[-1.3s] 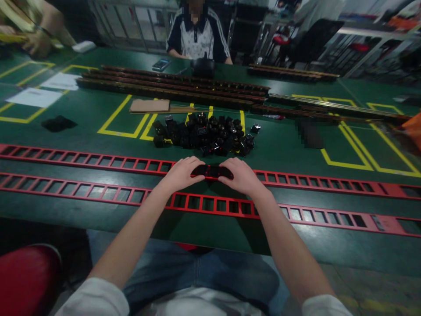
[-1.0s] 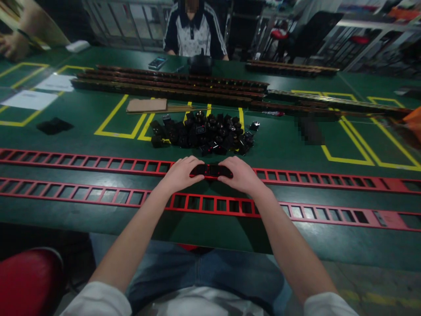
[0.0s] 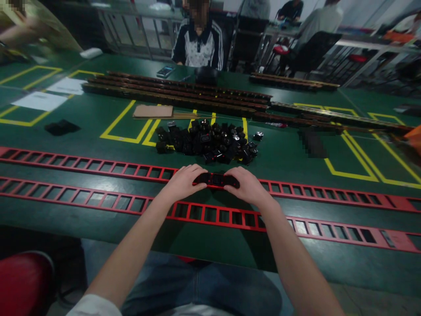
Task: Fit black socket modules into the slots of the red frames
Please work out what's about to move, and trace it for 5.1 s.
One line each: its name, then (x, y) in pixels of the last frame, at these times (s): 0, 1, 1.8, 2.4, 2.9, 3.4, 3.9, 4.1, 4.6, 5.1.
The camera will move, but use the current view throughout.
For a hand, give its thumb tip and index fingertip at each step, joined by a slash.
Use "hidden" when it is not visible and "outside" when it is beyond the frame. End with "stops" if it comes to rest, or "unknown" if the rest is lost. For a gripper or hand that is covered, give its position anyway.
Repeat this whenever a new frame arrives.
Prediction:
black socket module: (203, 178) (204, 178) (194, 177) (193, 175) (203, 168) (205, 162) (206, 162) (207, 163) (207, 165) (206, 168)
left hand: (205, 183)/(208, 173) (205, 184)/(208, 173) (196, 185)/(199, 170) (196, 184)/(197, 171) (210, 173)/(207, 167) (204, 165)/(209, 161) (203, 161)/(208, 159) (203, 161)/(209, 158) (204, 163)/(210, 161) (204, 164)/(210, 166)

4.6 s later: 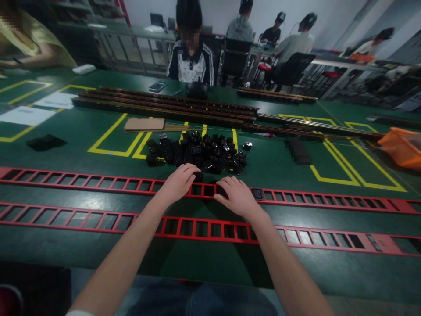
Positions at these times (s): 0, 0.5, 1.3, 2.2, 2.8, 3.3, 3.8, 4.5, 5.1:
left hand: (194, 175)/(200, 172) (194, 176)/(200, 178) (198, 187)/(201, 178) (198, 185)/(205, 172) (199, 188)/(205, 176) (202, 192)/(205, 173) (200, 188)/(200, 180) (201, 184)/(198, 177) (203, 186)/(196, 179)

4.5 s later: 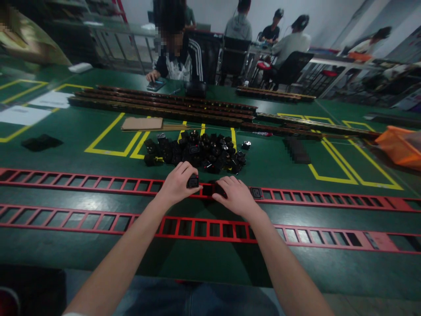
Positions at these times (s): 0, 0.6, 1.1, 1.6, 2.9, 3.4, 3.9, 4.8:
black socket module: (193, 182) (193, 183) (198, 183) (207, 186) stops
left hand: (200, 183)/(197, 176) (202, 185)/(195, 178) (201, 188)/(207, 179) (203, 191)/(213, 180) (210, 194)/(211, 175) unknown

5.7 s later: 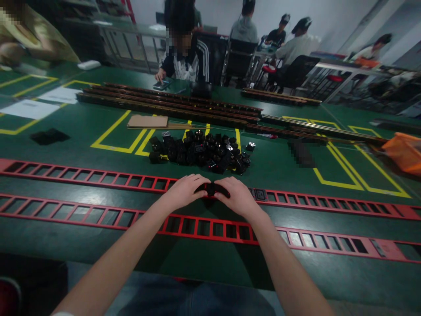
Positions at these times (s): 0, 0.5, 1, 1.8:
black socket module: (210, 189) (211, 188) (209, 188) (190, 175)
left hand: (206, 193)/(210, 184) (206, 193)/(210, 185) (204, 190)/(207, 181) (195, 177)/(194, 171)

